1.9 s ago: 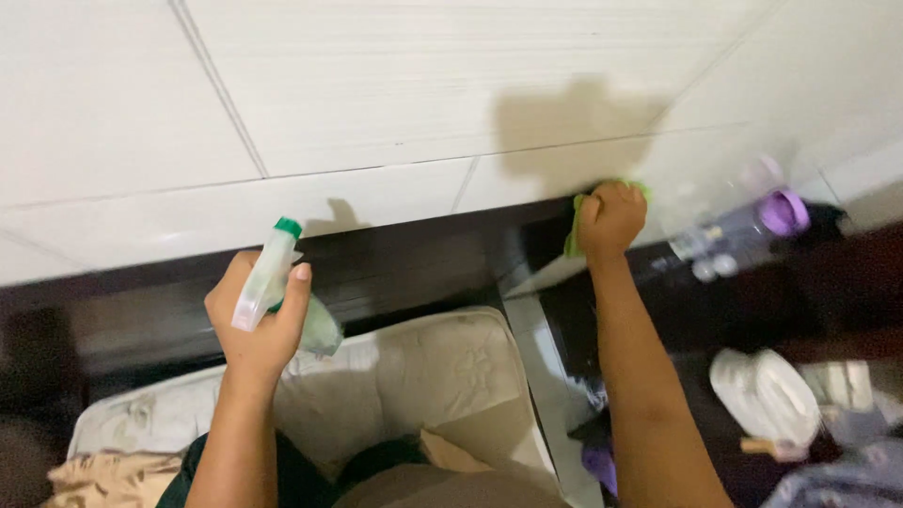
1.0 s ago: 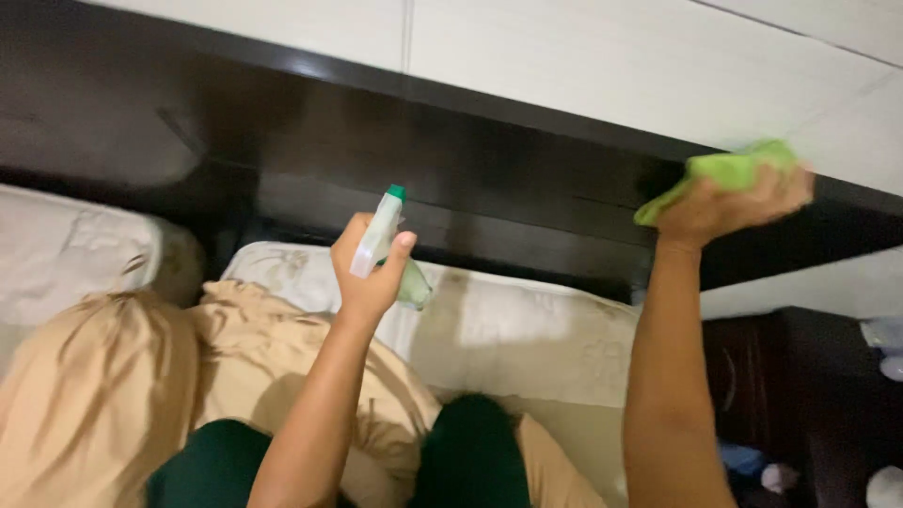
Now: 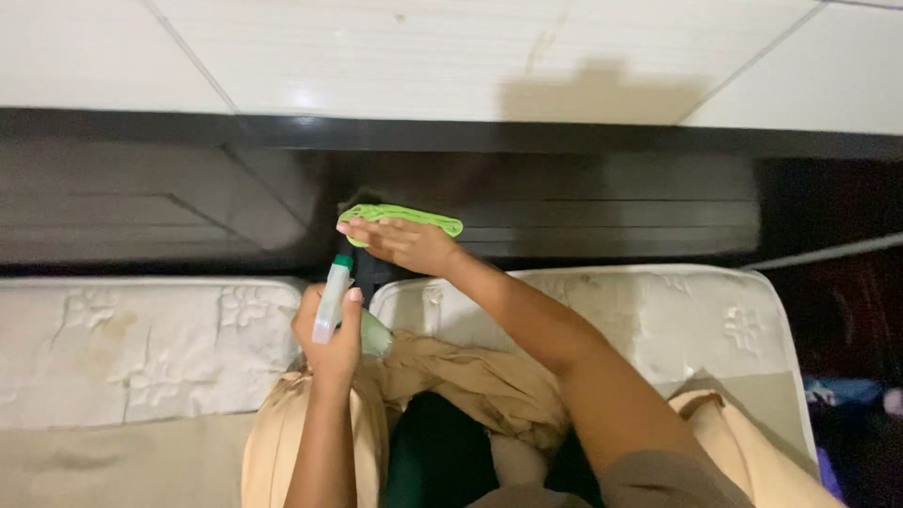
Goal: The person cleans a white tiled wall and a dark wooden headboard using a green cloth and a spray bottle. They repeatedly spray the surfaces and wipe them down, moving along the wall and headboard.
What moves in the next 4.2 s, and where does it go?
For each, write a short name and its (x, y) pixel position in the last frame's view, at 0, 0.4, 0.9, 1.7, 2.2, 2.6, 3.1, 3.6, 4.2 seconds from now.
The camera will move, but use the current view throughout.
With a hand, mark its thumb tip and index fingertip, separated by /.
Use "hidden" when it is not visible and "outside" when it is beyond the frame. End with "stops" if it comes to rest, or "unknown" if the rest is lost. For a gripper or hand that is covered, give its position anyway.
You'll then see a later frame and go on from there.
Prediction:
translucent spray bottle with green nozzle: (351, 315) (451, 283) (615, 270) (575, 308) (429, 372) (380, 379) (485, 320) (581, 304) (550, 316)
green cleaning cloth: (401, 220) (619, 131) outside (844, 145) (582, 132) (397, 264) (650, 179) (865, 172) (706, 233)
left hand: (354, 290)/(343, 299) (463, 266)/(450, 270) (622, 256)/(607, 254) (575, 290)/(571, 298) (429, 356)/(421, 357) (375, 361)/(371, 366) (489, 304)/(477, 309) (579, 294)/(568, 289) (556, 299)/(542, 296)
right hand: (370, 244)/(352, 237) (562, 172)/(565, 147) outside (744, 176)/(778, 136) (485, 176)/(492, 124) (389, 285)/(362, 277) (599, 203)/(619, 182) (808, 198)/(856, 169) (678, 232)/(716, 224)

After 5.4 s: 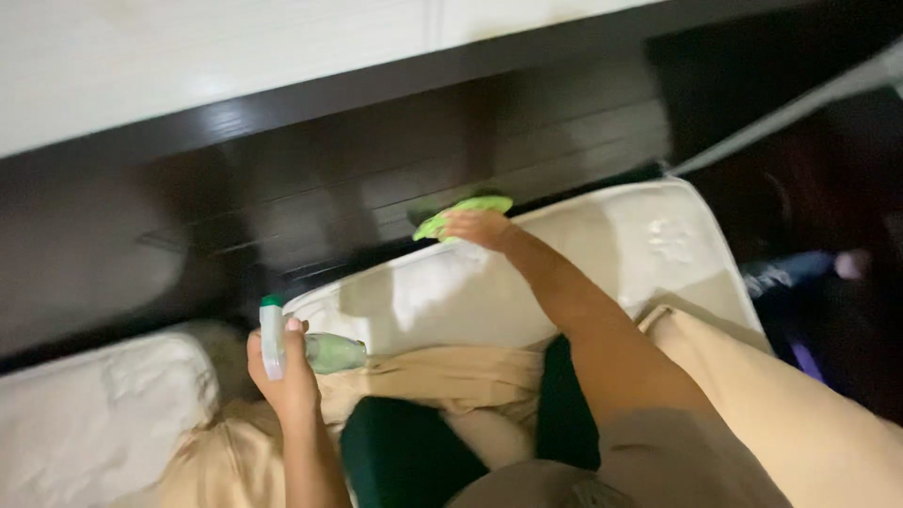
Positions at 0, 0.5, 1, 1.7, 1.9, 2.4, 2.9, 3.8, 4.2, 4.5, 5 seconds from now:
translucent spray bottle with green nozzle: (306, 347) (650, 201) (591, 243) (697, 167) (706, 147) (699, 143) (854, 103) outside outside outside outside
green cleaning cloth: (460, 216) (854, 50) (639, 210) (791, 138) (822, 94) (886, 70) outside outside outside outside outside
left hand: (295, 325)/(290, 327) (664, 216)/(641, 211) (572, 265)/(572, 267) (710, 188)/(706, 175) (737, 142)/(716, 141) (740, 124)/(707, 130) (894, 86)/(871, 86) outside outside outside outside
right hand: (469, 222)/(438, 228) (778, 85)/(841, 48) (675, 203)/(654, 197) (819, 159)/(844, 140) (865, 124)/outside outside outside outside outside outside outside

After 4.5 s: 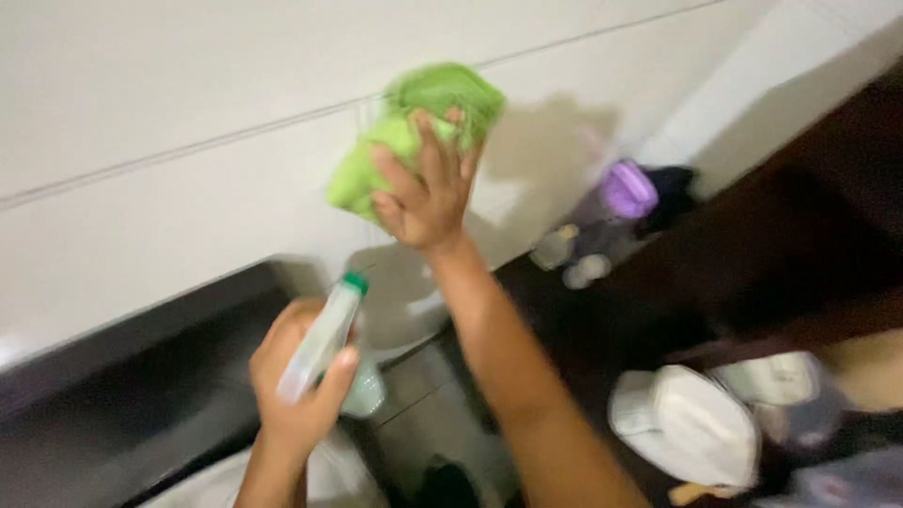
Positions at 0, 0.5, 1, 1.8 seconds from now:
translucent spray bottle with green nozzle: (341, 360) (521, 267) (851, 208) outside
green cleaning cloth: (416, 138) (836, 121) outside outside
left hand: (357, 351)/(348, 329) (545, 245)/(532, 240) (886, 186)/(850, 200) outside
right hand: (377, 197)/(373, 153) (792, 155)/(870, 121) (875, 182)/(880, 157) (847, 230)/(889, 186)

